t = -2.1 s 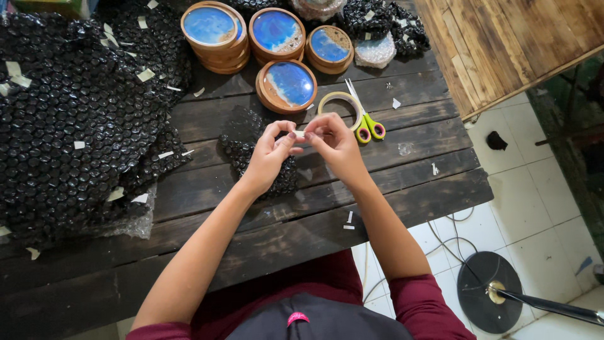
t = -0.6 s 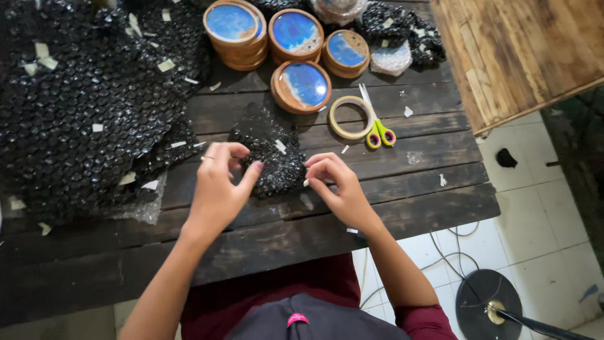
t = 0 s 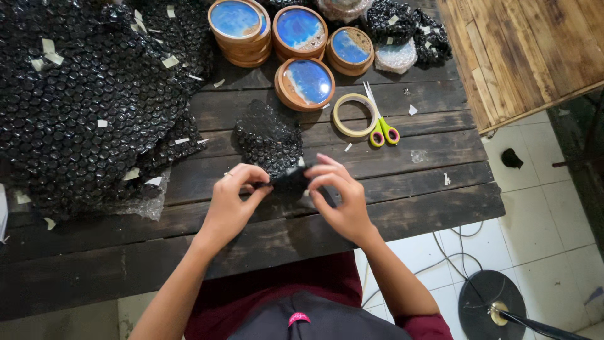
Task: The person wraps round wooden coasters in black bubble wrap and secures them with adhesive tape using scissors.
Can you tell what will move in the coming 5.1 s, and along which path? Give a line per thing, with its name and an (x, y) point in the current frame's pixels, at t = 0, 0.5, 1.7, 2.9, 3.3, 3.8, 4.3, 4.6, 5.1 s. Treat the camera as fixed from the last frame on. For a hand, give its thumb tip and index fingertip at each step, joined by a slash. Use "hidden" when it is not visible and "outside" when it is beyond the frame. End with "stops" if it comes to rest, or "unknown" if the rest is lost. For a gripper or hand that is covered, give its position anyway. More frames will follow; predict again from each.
small piece of masking tape: (307, 194) (299, 212) (294, 204) (297, 182) (294, 177) (302, 158) (288, 155) (285, 159) (283, 150)
left hand: (268, 188)/(268, 182) (265, 206)/(279, 193) (275, 178)/(266, 149) (272, 169)/(267, 149) (273, 169)/(267, 158) (293, 193)/(288, 168) (296, 202)/(287, 170) (293, 208)/(288, 169) (293, 210)/(287, 170)
right hand: (310, 189)/(310, 190) (303, 209)/(305, 207) (298, 202)/(301, 201) (296, 182)/(296, 183) (299, 173)/(301, 177) (305, 155)/(304, 153) (290, 151)/(293, 147) (288, 156)/(288, 152) (286, 159)/(284, 138)

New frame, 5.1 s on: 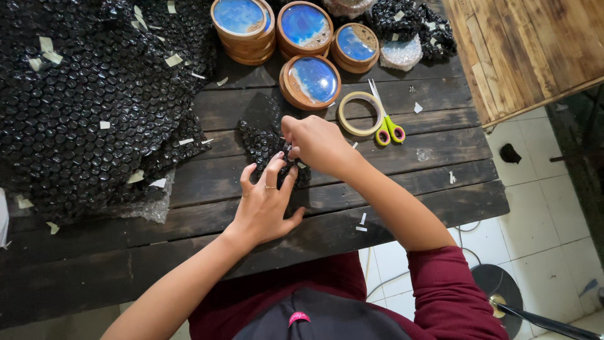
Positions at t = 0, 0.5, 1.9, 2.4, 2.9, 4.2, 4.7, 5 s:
coaster wrapped in black bubble wrap: (272, 151) (271, 151) (279, 145) (275, 132) (263, 137) (269, 149) (274, 152) (274, 154)
left hand: (301, 210)/(295, 170) (300, 207)/(296, 169) (269, 160)/(242, 133) (292, 150)/(277, 135) (282, 145)/(268, 134) (261, 137)/(249, 123) (262, 139)/(250, 137) (260, 139)/(233, 137)
right hand: (293, 158)/(291, 137) (285, 134)/(288, 110) (303, 139)/(311, 136) (302, 134)/(309, 131) (290, 151)/(291, 138) (286, 150)/(285, 137) (284, 151)/(286, 139) (283, 153)/(284, 142)

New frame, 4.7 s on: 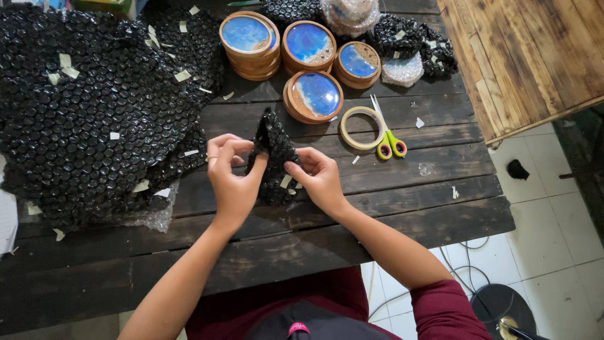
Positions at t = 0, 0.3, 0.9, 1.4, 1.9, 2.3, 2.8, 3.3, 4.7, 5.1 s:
coaster wrapped in black bubble wrap: (275, 164) (275, 166) (281, 161) (283, 159) (284, 160) (284, 155) (290, 155) (290, 155) (278, 163) (280, 170)
left hand: (263, 152)/(252, 149) (262, 151)/(235, 149) (278, 159)/(269, 145) (286, 163)/(271, 139) (283, 164)/(280, 143) (277, 158)/(272, 138) (279, 163)/(282, 153) (280, 164)/(282, 162) (271, 182)/(262, 150) (287, 207)/(279, 143)
right hand: (285, 164)/(287, 153) (284, 165)/(286, 155) (294, 156)/(296, 151) (298, 154)/(296, 152) (295, 155)/(295, 151) (294, 155)/(304, 135) (304, 151)/(324, 142) (311, 144)/(337, 131) (279, 180)/(280, 152) (277, 194)/(279, 160)

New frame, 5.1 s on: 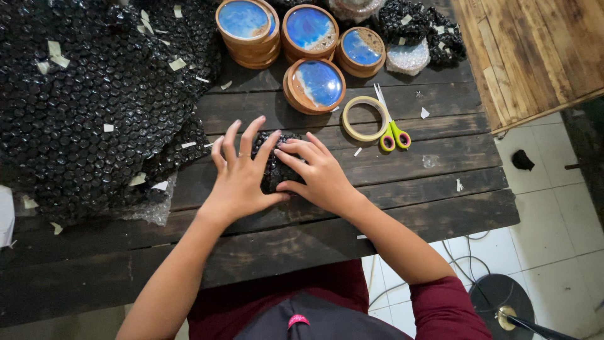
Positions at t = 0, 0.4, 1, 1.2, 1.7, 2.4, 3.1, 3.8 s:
roll of masking tape: (364, 118) (364, 118) (364, 118) (364, 118) (364, 118) (350, 124) (346, 129) (342, 133)
left hand: (286, 201)/(278, 135) (274, 191)/(276, 147) (314, 121)/(319, 115) (321, 110)/(328, 107) (309, 107)/(322, 110) (336, 126)/(335, 111) (328, 120)/(327, 123) (308, 110)/(313, 114)
right hand: (275, 187)/(277, 152) (275, 187)/(277, 152) (284, 185)/(282, 163) (286, 186)/(285, 165) (290, 188)/(299, 172) (354, 147)/(353, 141) (358, 148)/(354, 145) (357, 150)/(352, 148)

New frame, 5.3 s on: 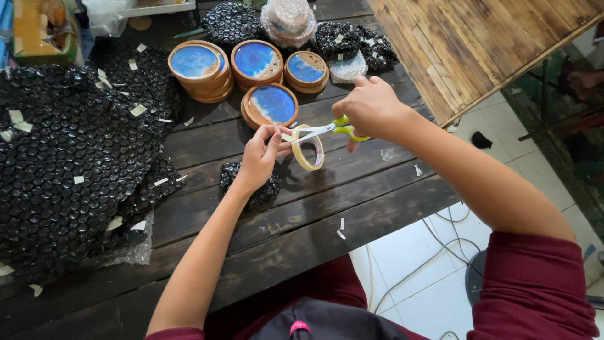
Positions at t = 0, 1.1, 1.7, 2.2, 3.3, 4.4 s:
green-handled scissors: (332, 127) (314, 133) (319, 135) (320, 134) (342, 133) (342, 133)
left hand: (278, 132)/(282, 135) (277, 132)/(281, 135) (283, 134)/(285, 139) (285, 133)/(287, 139) (272, 129)/(275, 132) (268, 127)/(277, 124)
right hand: (355, 149)/(340, 119) (326, 139)/(328, 123) (340, 147)/(330, 128) (342, 142)/(329, 126) (315, 120)/(303, 107) (294, 127)/(294, 126)

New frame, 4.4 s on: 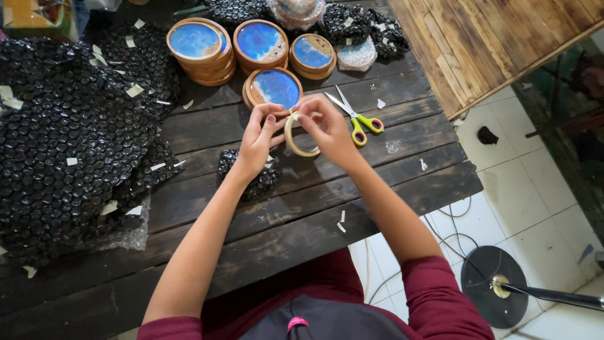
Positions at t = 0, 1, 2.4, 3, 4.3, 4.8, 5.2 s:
small piece of masking tape: (294, 115) (259, 159) (244, 166) hidden hidden hidden hidden
left hand: (271, 114)/(280, 111) (233, 172)/(220, 142) (247, 202)/(234, 180) (250, 204)/(235, 181) (248, 191)/(236, 182) stops
right hand: (298, 115)/(298, 114) (269, 182)/(271, 182) (249, 169)/(252, 166) (239, 167)/(246, 169) (245, 180)/(250, 177) (255, 207)/(244, 193) (254, 202)/(247, 189)

